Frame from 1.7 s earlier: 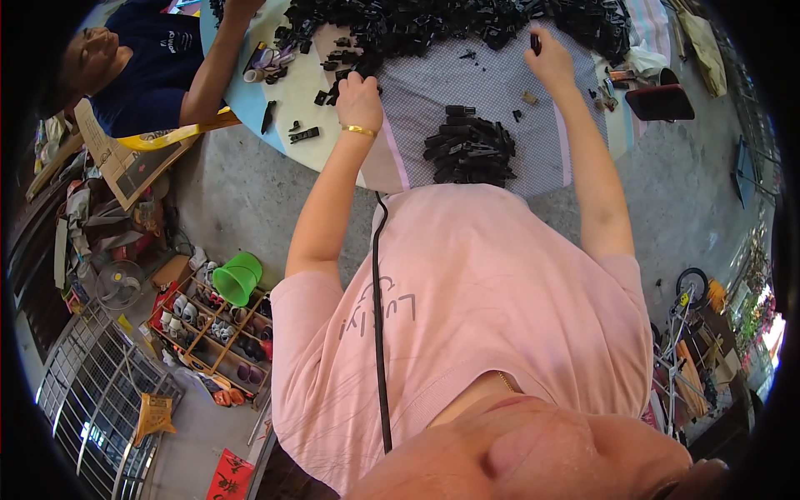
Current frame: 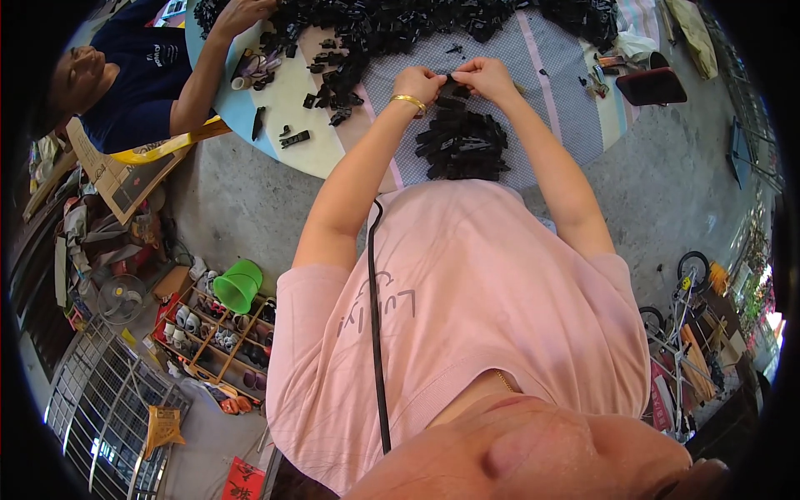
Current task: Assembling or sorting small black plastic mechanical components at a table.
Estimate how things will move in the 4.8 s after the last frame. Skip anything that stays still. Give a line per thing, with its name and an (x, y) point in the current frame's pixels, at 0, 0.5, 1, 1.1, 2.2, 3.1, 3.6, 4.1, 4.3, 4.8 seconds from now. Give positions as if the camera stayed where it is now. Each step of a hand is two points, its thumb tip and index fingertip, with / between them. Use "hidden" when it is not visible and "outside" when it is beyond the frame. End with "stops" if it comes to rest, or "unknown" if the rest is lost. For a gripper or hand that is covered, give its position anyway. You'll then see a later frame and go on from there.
long black plastic part: (452, 79) (444, 93) hidden hidden hidden hidden hidden hidden hidden hidden
long black plastic part: hidden hidden hidden hidden (468, 75) (453, 74) (452, 129) hidden hidden hidden
long black plastic part: hidden hidden hidden hidden hidden hidden hidden (515, 43) (501, 63) (461, 97)
small black plastic part: hidden hidden hidden hidden hidden hidden hidden hidden (383, 66) (435, 76)
left hand: (443, 78)/(437, 85) (429, 93)/(419, 95) (461, 94)/(461, 85) (462, 87)/(464, 81) (448, 77)/(455, 58) (448, 71)/(433, 72) (442, 130)/(435, 126) (361, 75)/(356, 67) (373, 72)/(370, 65) (426, 75)/(424, 81)
right hand: (451, 76)/(456, 77) (496, 58)/(497, 56) (531, 3)/outside (528, 2)/outside (473, 70)/(475, 69) (454, 70)/(462, 76) (543, 22)/(545, 13) (510, 49)/(511, 35) (492, 67)/(494, 55) (468, 95)/(468, 86)

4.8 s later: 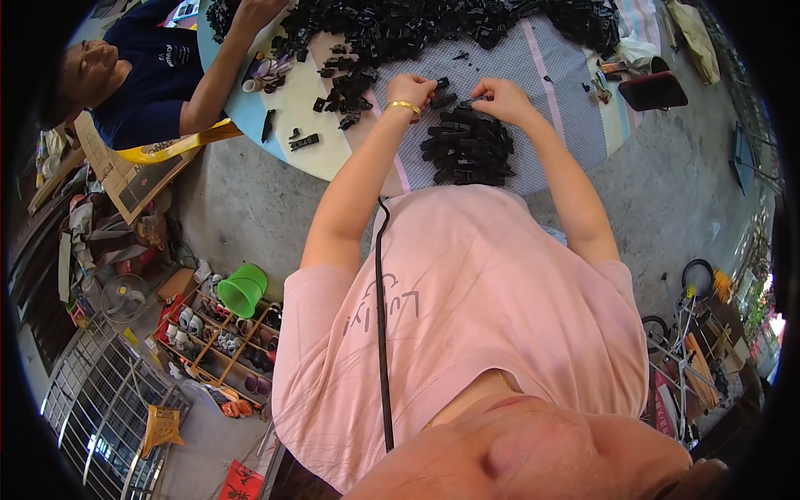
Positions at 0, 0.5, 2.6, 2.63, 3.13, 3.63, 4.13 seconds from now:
long black plastic part: (468, 104) (452, 86) hidden hidden hidden hidden hidden
long black plastic part: hidden hidden hidden hidden (480, 72) (456, 78) (453, 76)
left hand: (433, 82)/(431, 88) (434, 84)/(432, 81) (421, 120)/(417, 113) (410, 110)/(406, 103) (434, 79)/(436, 74) (440, 76)/(443, 71) (446, 81)/(439, 82)
right hand: (474, 102)/(474, 93) (449, 90)/(452, 81) (565, 40)/(564, 32) (564, 41)/(564, 33) (484, 63)/(483, 54) (463, 79)/(462, 72) (457, 74)/(453, 67)

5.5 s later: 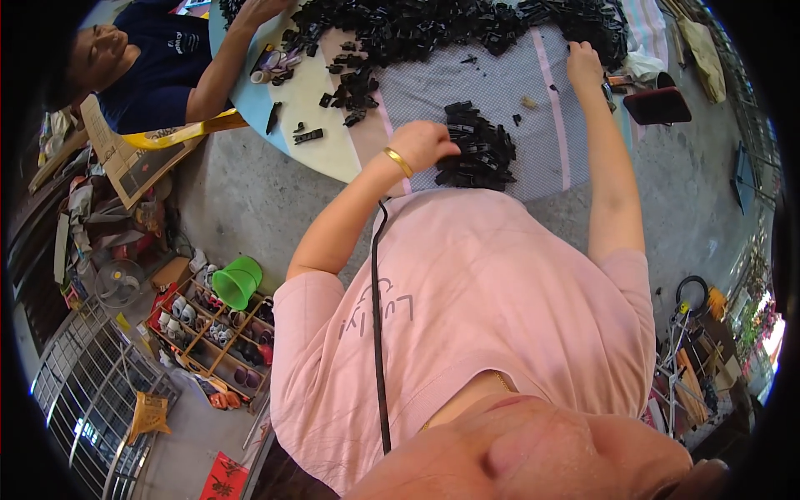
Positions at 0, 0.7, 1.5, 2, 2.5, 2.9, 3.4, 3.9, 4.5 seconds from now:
long black plastic part: hidden (464, 85) (454, 87) (461, 106) hidden hidden hidden hidden hidden
long black plastic part: hidden hidden hidden hidden (564, 51) (472, 92) (468, 94) (465, 82) (443, 86)
left hand: (450, 147)/(438, 142) (450, 88)/(447, 85) (449, 87)/(440, 95) (449, 107)/(444, 106) (430, 125)/(420, 121) (368, 79)/(366, 77) (372, 87)/(373, 81) (454, 86)/(450, 83) (429, 92)/(418, 90)
right hand: (572, 54)/(570, 45) (472, 84)/(471, 77) (455, 84)/(458, 82) (512, 61)/(514, 60) (560, 53)/(561, 44) (478, 88)/(477, 80) (476, 95)/(476, 89) (475, 84)/(473, 79) (451, 83)/(449, 77)

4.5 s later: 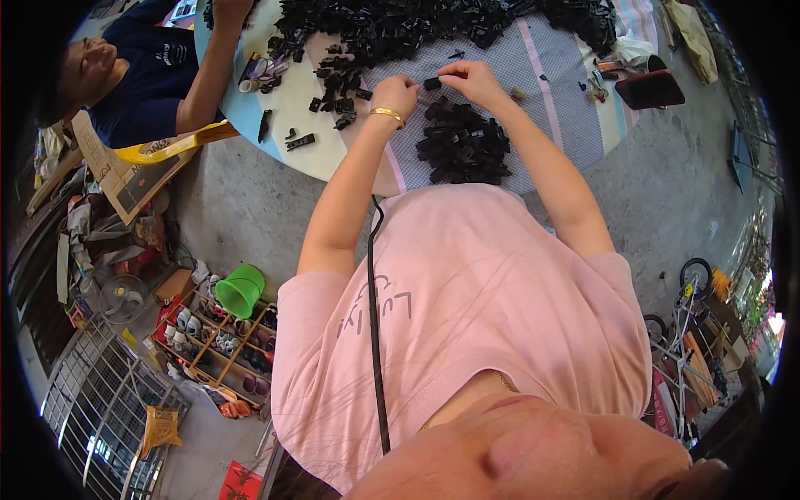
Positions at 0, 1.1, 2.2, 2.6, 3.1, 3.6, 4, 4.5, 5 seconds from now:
long black plastic part: hidden hidden (468, 72) (453, 81) (442, 81) (438, 84) (435, 84) (443, 94) hidden
small black plastic part: hidden hidden (388, 91) (434, 92) (430, 86) hidden hidden hidden hidden
left hand: (419, 89)/(408, 88) (427, 85)/(423, 95) (383, 96)/(377, 90) (431, 86)/(418, 96) (427, 95)/(426, 81) (429, 88)/(418, 87) (429, 86)/(422, 95) (427, 100)/(422, 100) (407, 123)/(398, 117)
right hand: (440, 79)/(438, 73) (436, 82)/(444, 80) (469, 68)/(471, 57) (460, 82)/(460, 78) (452, 84)/(450, 77) (442, 88)/(441, 80) (438, 83)/(439, 80) (527, 41)/(533, 42) (571, 48)/(580, 46)

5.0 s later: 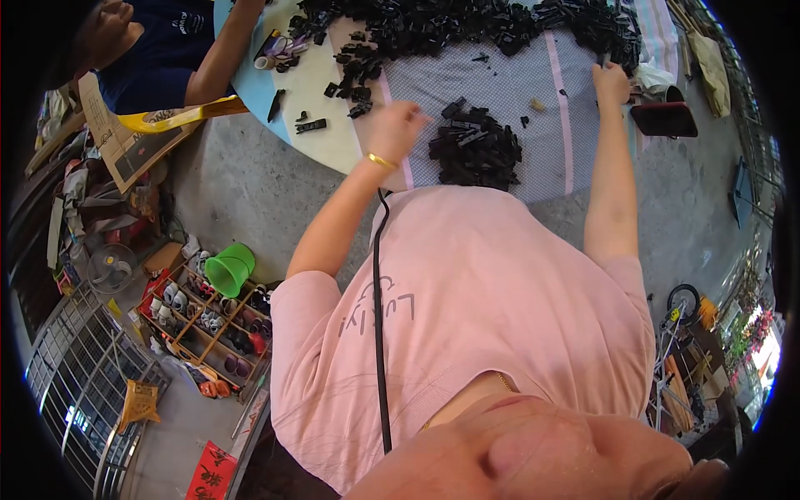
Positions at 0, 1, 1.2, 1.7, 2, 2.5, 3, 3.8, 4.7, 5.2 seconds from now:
long black plastic part: hidden (482, 87) (479, 80) (463, 86) (461, 87) (465, 87) (467, 144) hidden hidden hidden
long black plastic part: hidden hidden hidden hidden hidden hidden hidden (479, 64) (454, 77) (454, 78)
small black plastic part: hidden hidden hidden hidden hidden hidden hidden (397, 81) (441, 78) hidden
left hand: (423, 120)/(414, 112) (441, 88)/(445, 81) (453, 90)/(458, 80) (453, 90)/(446, 85) (455, 90)/(446, 92) (457, 88)/(449, 93) (452, 142)/(448, 136) (397, 84)/(392, 82) (438, 80)/(438, 72) (447, 79)/(438, 82)
right hand: (593, 67)/(601, 66) (481, 80)/(482, 75) (486, 75)/(490, 80) (469, 80)/(469, 81) (467, 82)/(467, 83) (464, 80)/(472, 83) (616, 65)/(623, 56) (485, 62)/(483, 58) (462, 79)/(461, 71) (456, 74)/(460, 74)

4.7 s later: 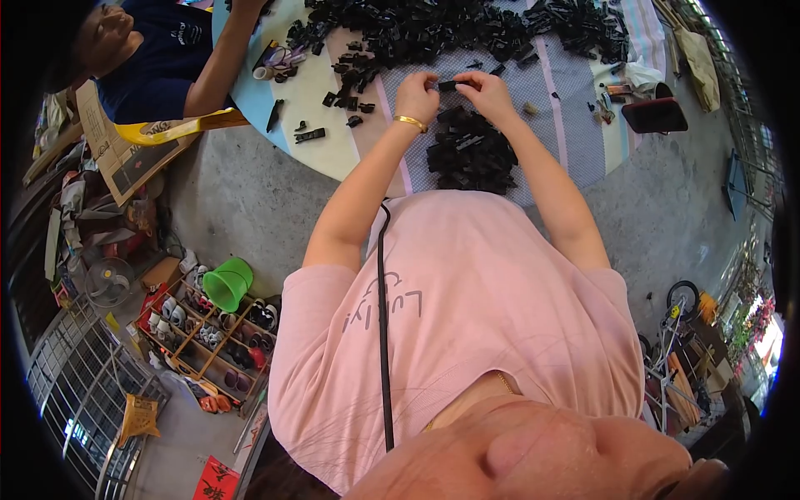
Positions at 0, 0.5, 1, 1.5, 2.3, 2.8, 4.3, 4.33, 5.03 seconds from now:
long black plastic part: hidden hidden hidden (485, 76) (448, 93) (444, 95) hidden hidden hidden
small black plastic part: hidden hidden hidden hidden hidden hidden (417, 89) (427, 85) (438, 85)
left hand: (434, 89)/(434, 80) (442, 87)/(434, 91) (441, 104)/(435, 104) (378, 125)/(377, 115) (436, 80)/(431, 79) (439, 96)/(433, 101) (412, 92)/(412, 88) (420, 87)/(422, 84) (438, 96)/(434, 83)
right hand: (456, 86)/(456, 79) (451, 82)/(455, 82) (476, 80)/(477, 76) (489, 84)/(489, 75) (463, 91)/(460, 89) (451, 92)/(455, 88) (459, 80)/(451, 72) (456, 78)/(447, 71) (451, 85)/(446, 80)

